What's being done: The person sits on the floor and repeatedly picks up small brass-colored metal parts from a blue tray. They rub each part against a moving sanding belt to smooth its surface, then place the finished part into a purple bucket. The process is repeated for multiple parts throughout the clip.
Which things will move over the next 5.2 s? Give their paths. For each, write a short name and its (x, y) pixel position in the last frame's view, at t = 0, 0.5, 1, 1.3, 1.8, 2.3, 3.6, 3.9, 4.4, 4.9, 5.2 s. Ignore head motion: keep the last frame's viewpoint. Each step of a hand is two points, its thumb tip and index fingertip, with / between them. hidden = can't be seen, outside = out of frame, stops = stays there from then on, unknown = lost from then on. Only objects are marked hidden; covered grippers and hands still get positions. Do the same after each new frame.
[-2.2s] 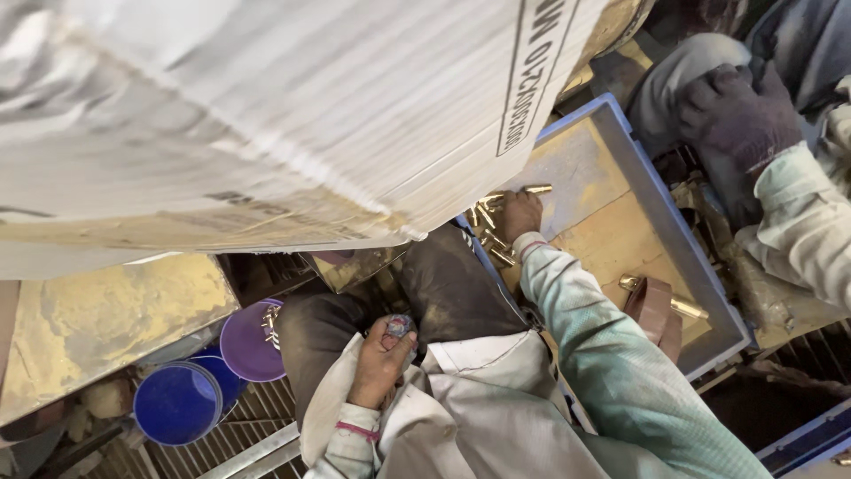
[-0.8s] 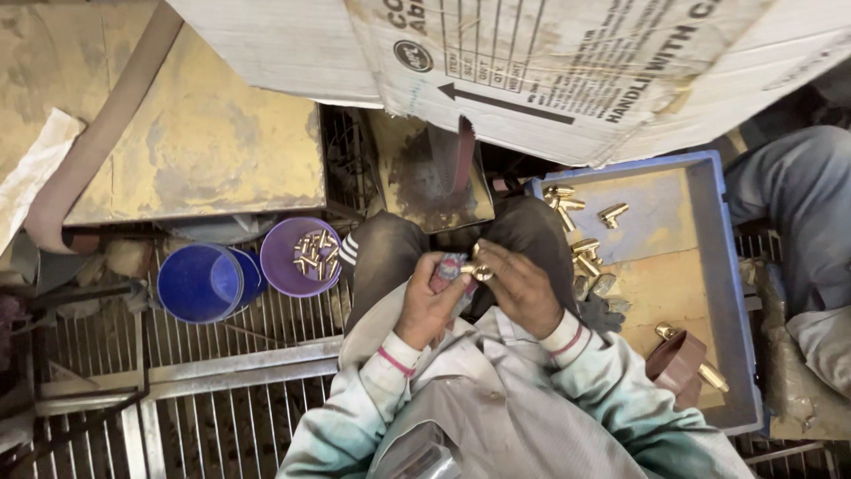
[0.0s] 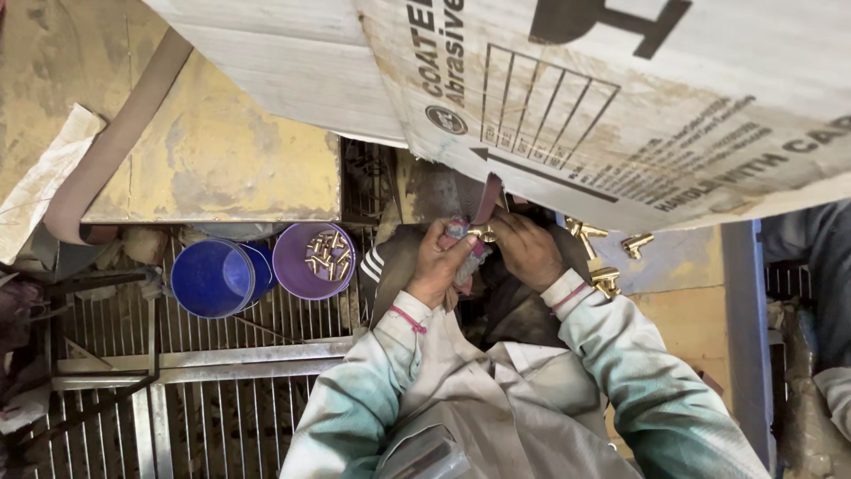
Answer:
cloth-wrapped pin tool: (455, 233) (457, 224) (456, 220) (455, 220) (452, 222) (460, 266) (459, 232) (455, 220) (455, 222) (452, 220) (449, 228)
brass elbow fitting: (484, 234) (487, 225) (482, 225) (484, 230) (483, 228) (493, 270) (489, 239) (485, 226) (485, 220) (478, 222) (479, 226)
left hand: (472, 240)/(466, 228) (474, 230)/(467, 219) (473, 225)/(467, 213) (473, 224)/(467, 212) (469, 223)/(461, 215) (480, 279)/(466, 255) (474, 239)/(466, 223) (473, 225)/(467, 214) (473, 226)/(464, 212) (469, 222)/(463, 213) (467, 232)/(458, 222)
right hand: (500, 237)/(492, 220) (491, 230)/(491, 214) (487, 229)/(488, 213) (486, 225)/(483, 211) (487, 210)/(479, 220) (498, 274)/(497, 255) (506, 242)/(492, 221) (501, 230)/(490, 208) (487, 224)/(490, 207) (484, 212)/(482, 198) (484, 213)/(471, 220)

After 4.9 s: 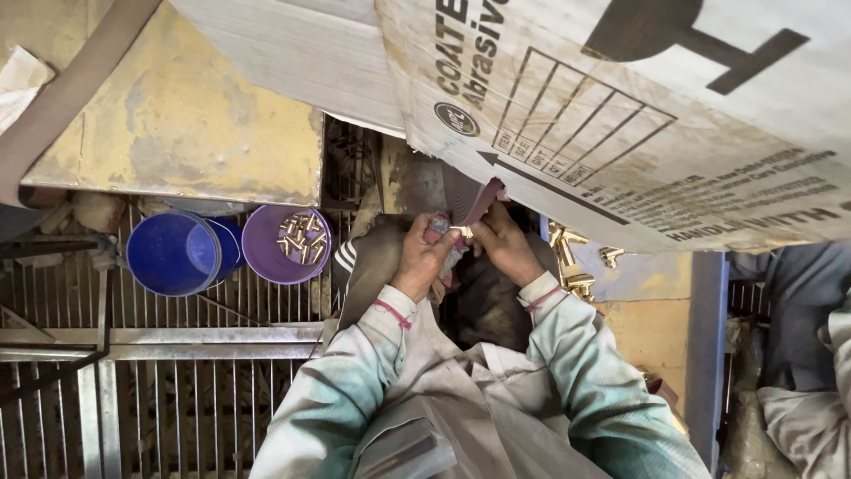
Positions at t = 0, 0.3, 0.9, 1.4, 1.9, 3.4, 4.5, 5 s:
cloth-wrapped pin tool: (437, 228) (434, 236) (425, 303) (341, 325) (435, 315) (445, 300) (445, 233) (444, 229)
brass elbow fitting: (464, 232) (464, 234) (453, 313) hidden hidden hidden hidden hidden
brass elbow fitting: hidden hidden hidden hidden hidden (478, 310) (475, 236) (469, 236)
left hand: (456, 231)/(450, 221) (453, 241)/(444, 230) (438, 320)/(440, 281) (330, 309)/(335, 302) (446, 326)/(445, 310) (461, 315)/(454, 292) (463, 239)/(454, 225) (462, 234)/(454, 220)
right hand: (471, 222)/(469, 206) (471, 222)/(457, 228) (463, 328)/(478, 314) (426, 345)/(420, 324) (547, 295)/(551, 283) (480, 319)/(482, 295) (481, 240)/(480, 225) (473, 238)/(474, 224)

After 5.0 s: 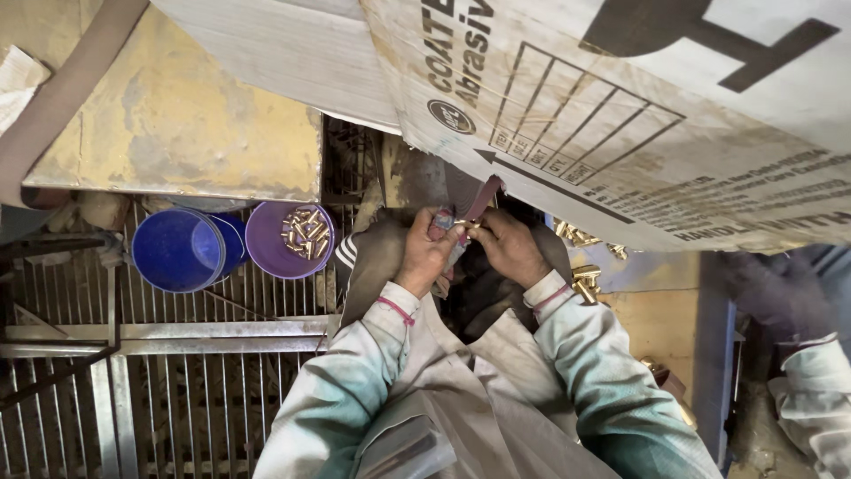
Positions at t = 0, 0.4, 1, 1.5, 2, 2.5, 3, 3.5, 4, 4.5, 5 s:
cloth-wrapped pin tool: (443, 222) (442, 217) (441, 237) (447, 292) (441, 269) (442, 228) (442, 221) (437, 222) (436, 233) (418, 298) (345, 305)
brass elbow fitting: (468, 229) (470, 228) (467, 247) (481, 293) (472, 285) (471, 237) (473, 223) (464, 228) (467, 235) (440, 308) hidden
left hand: (461, 227)/(453, 213) (461, 222)/(452, 211) (458, 246)/(443, 230) (465, 309)/(455, 277) (456, 279)/(451, 260) (459, 234)/(453, 219) (459, 228)/(451, 214) (455, 226)/(448, 217) (453, 237)/(442, 221) (428, 315)/(432, 277) (336, 295)/(346, 290)
right hand: (472, 230)/(473, 217) (471, 223)/(468, 212) (474, 238)/(465, 239) (484, 303)/(484, 279) (484, 293)/(479, 267) (487, 241)/(477, 222) (473, 228)/(480, 211) (470, 217)/(470, 202) (475, 222)/(464, 226) (452, 323)/(465, 312) (448, 330)/(445, 311)

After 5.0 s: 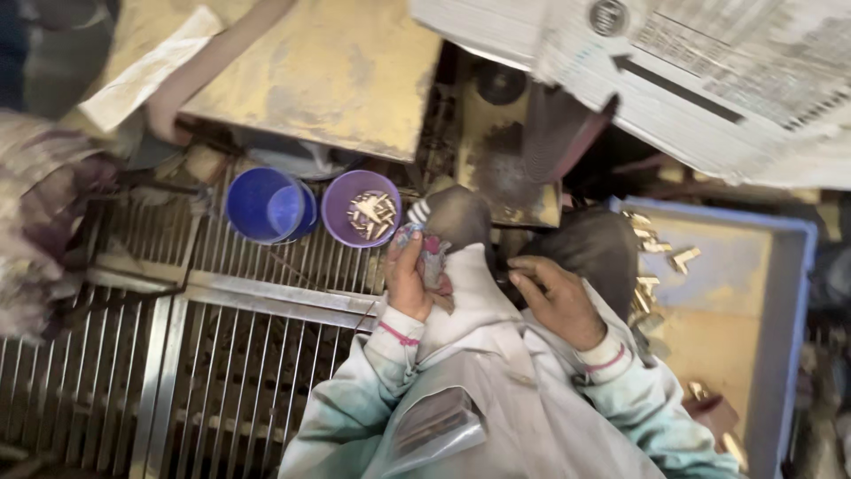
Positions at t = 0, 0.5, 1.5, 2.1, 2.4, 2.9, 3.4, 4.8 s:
cloth-wrapped pin tool: (419, 247) (441, 255) (402, 244) (488, 261) (491, 257) (504, 226) (505, 201) (499, 198)
brass elbow fitting: hidden hidden (639, 224) (533, 266) (526, 264) (532, 232) (534, 207) (528, 210)
left hand: (414, 236)/(421, 235) (455, 274)/(441, 237) (416, 246)/(404, 228) (494, 274)/(495, 254) (507, 270)/(504, 249) (516, 239)/(508, 225) (521, 208)/(513, 201) (516, 202)/(509, 195)
right hand: (515, 278)/(514, 261) (617, 253)/(620, 243) (658, 230)/(644, 225) (535, 280)/(530, 260) (523, 275)/(530, 246) (540, 235)/(545, 216) (539, 209)/(542, 193) (535, 195)/(525, 205)

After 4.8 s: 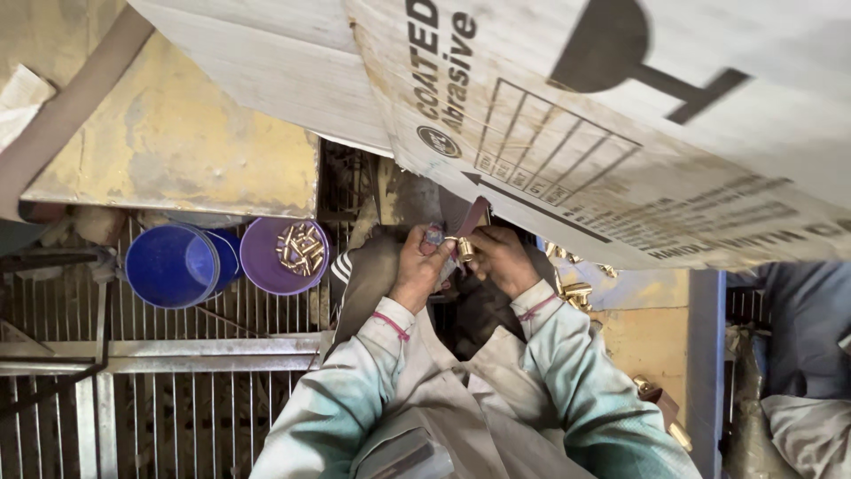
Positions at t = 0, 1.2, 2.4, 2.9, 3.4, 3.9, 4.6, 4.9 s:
cloth-wrapped pin tool: (432, 238) (426, 301) (435, 241) (431, 238) (426, 240) (419, 281) (343, 338) (416, 334)
brass elbow fitting: (464, 247) (462, 311) (470, 243) (459, 241) (457, 242) (457, 302) hidden hidden
left hand: (451, 242)/(443, 233) (446, 313)/(442, 291) (453, 248)/(444, 232) (449, 242)/(441, 230) (444, 242)/(436, 233) (424, 298)/(420, 265) (345, 329)/(348, 316) (426, 344)/(426, 328)
right hand: (468, 232)/(461, 242) (481, 315)/(469, 296) (477, 250)/(470, 234) (466, 240)/(465, 232) (465, 230)/(456, 234) (472, 314)/(481, 296) (414, 358)/(409, 337) (482, 329)/(482, 314)

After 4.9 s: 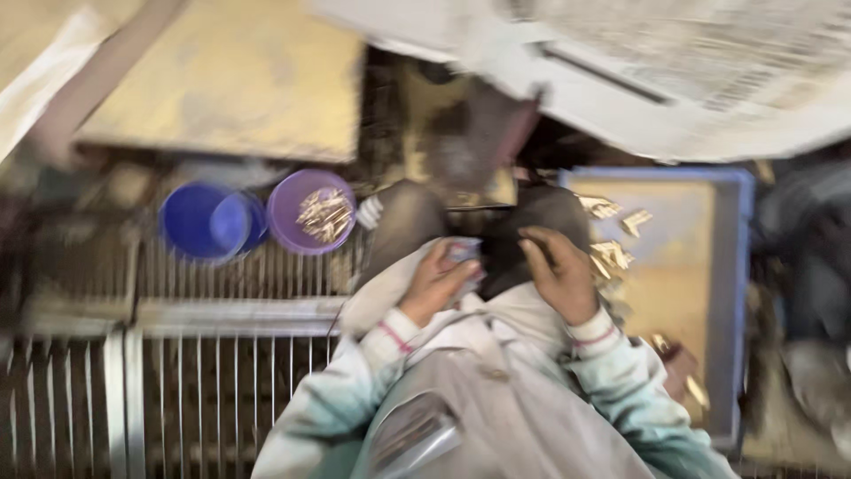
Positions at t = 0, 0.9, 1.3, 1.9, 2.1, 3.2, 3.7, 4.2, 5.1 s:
cloth-wrapped pin tool: (461, 255) (486, 247) (486, 240) (479, 240) (487, 239) (486, 190) (485, 181) (483, 179) (472, 187)
brass elbow fitting: hidden hidden (624, 196) (570, 226) (516, 240) (515, 193) (515, 186) (507, 184) (502, 195)
left hand: (472, 264)/(470, 252) (496, 253)/(491, 247) (498, 245)/(494, 241) (492, 249)/(489, 236) (505, 249)/(502, 230) (500, 200)/(491, 190) (504, 187)/(494, 178) (501, 182)/(492, 171) (492, 189)/(482, 183)
right hand: (528, 247)/(528, 233) (570, 204)/(571, 185) (619, 210)/(635, 193) (575, 239)/(573, 214) (513, 252)/(519, 220) (523, 200)/(524, 178) (520, 192)/(522, 173) (512, 188)/(514, 171) (511, 180)/(499, 192)

